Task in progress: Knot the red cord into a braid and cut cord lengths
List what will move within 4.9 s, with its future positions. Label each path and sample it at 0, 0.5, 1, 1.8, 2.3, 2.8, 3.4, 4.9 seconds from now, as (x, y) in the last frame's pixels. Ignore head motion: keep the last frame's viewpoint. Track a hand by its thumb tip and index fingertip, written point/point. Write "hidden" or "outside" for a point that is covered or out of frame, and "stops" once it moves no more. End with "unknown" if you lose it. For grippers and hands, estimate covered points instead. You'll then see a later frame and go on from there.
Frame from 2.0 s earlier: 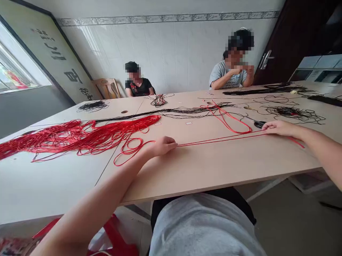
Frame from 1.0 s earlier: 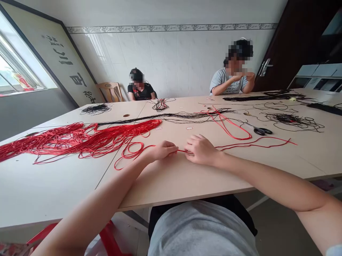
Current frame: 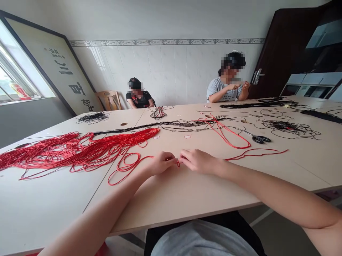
red cord: (178, 162) (178, 163) (179, 164) (178, 163) (176, 162) (174, 168) (174, 165) (173, 165)
right hand: (183, 161)/(185, 164) (183, 158)/(183, 159) (182, 159)/(183, 161) (182, 163)/(185, 168) (224, 145)/(230, 146) (247, 140)/(250, 142) (254, 152)/(240, 146) (261, 124)/(264, 124)

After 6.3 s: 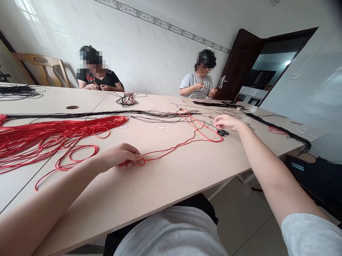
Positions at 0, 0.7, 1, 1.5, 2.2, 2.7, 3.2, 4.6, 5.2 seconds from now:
red cord: (142, 160) (142, 159) (140, 153) (141, 150) (146, 153) (144, 151) (141, 146) (155, 167) (140, 156)
left hand: (143, 158)/(140, 166) (143, 155)/(137, 163) (141, 150)/(139, 156) (140, 147)/(138, 151) (144, 152)/(145, 156) (144, 149)/(140, 152) (141, 146)/(138, 148) (158, 169)/(155, 173) (140, 145)/(140, 148)
right hand: (214, 125)/(214, 122) (202, 118)/(203, 117) (181, 130)/(179, 129) (152, 162)/(152, 162) (146, 163)/(145, 162) unknown

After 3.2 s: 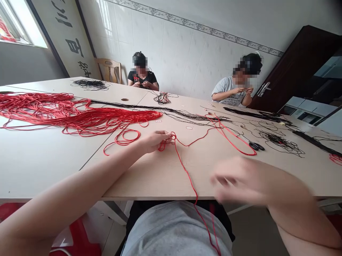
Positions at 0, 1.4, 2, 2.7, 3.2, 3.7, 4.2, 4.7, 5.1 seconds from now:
red cord: (173, 137) (183, 157) (172, 144) (182, 145) (185, 147) (186, 147) (185, 147) (183, 145) (182, 145)
left hand: (173, 136)/(171, 137) (187, 159)/(184, 162) (174, 135)/(173, 138) (183, 147)/(179, 151) (185, 148)/(182, 154) (186, 147)/(181, 152) (188, 147)/(183, 150) (186, 145)/(180, 149) (185, 142)/(180, 149)
right hand: (205, 168)/(212, 172) (195, 124)/(195, 127) (176, 162)/(181, 166) (193, 144)/(185, 137) (188, 150)/(186, 150) (189, 149)/(185, 150) (189, 148)/(184, 147) (190, 143)/(190, 142) (180, 151)/(185, 158)

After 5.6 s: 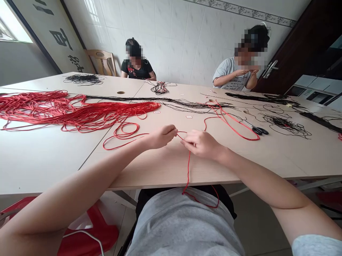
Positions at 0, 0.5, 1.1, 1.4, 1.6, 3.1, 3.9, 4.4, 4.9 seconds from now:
red cord: (179, 135) (183, 138) (183, 135) (185, 135) (186, 137) (180, 132) (181, 138) (182, 137) (178, 132)
left hand: (179, 131)/(173, 138) (187, 137)/(179, 145) (182, 134)/(180, 140) (185, 135)/(182, 141) (187, 137)/(181, 141) (180, 129)/(174, 136) (183, 136)/(179, 144) (182, 137)/(175, 144) (180, 131)/(173, 138)
right hand: (183, 142)/(187, 146) (187, 138)/(181, 131) (187, 138)/(185, 138) (188, 138)/(183, 140) (188, 139)/(184, 140) (184, 140)/(190, 145) (184, 134)/(198, 138) (188, 134)/(200, 134) (190, 123)/(196, 127)

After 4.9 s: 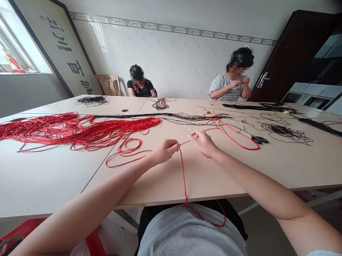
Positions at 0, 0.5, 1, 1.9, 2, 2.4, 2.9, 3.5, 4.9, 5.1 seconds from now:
left hand: (181, 144)/(176, 152) (181, 142)/(176, 150) (180, 144)/(179, 151) (184, 149)/(179, 155) (182, 148)/(179, 154) (178, 144)/(175, 150) (181, 143)/(184, 153) (183, 145)/(184, 151) (178, 153)/(182, 154) (182, 152)/(181, 156)
right hand: (191, 136)/(197, 140) (183, 141)/(191, 151) (183, 143)/(197, 146) (183, 146)/(193, 151) (182, 144)/(194, 150) (182, 143)/(193, 144) (187, 141)/(201, 146) (188, 144)/(187, 151) (184, 151)/(185, 156) (183, 152)/(185, 158)

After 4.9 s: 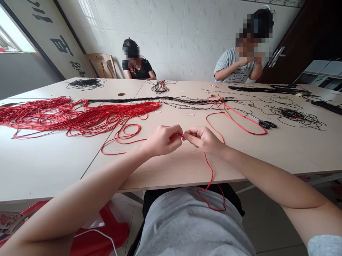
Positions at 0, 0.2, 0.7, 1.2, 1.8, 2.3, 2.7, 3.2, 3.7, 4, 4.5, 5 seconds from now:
red cord: (182, 136) (184, 137) (183, 138) (183, 131) (181, 128) (183, 131) (183, 133) (182, 136) (180, 139) (181, 139) (181, 127) (179, 134)
left hand: (178, 139)/(182, 140) (182, 138)/(181, 142) (182, 139)/(178, 143) (181, 131)/(178, 138) (182, 126)/(176, 136) (183, 132)/(178, 140) (179, 134)/(178, 139) (181, 133)/(180, 137) (183, 135)/(169, 140) (179, 135)/(169, 141) (179, 131)/(175, 130) (181, 135)/(176, 143)
right hand: (184, 136)/(185, 142) (183, 138)/(186, 144) (185, 132)/(200, 135) (188, 125)/(201, 129) (182, 127)/(188, 136) (184, 130)/(193, 137) (192, 127)/(202, 134) (186, 135)/(186, 144) (184, 142)/(183, 146) (184, 141)/(189, 144) (182, 128)/(183, 135) (180, 135)/(181, 142)

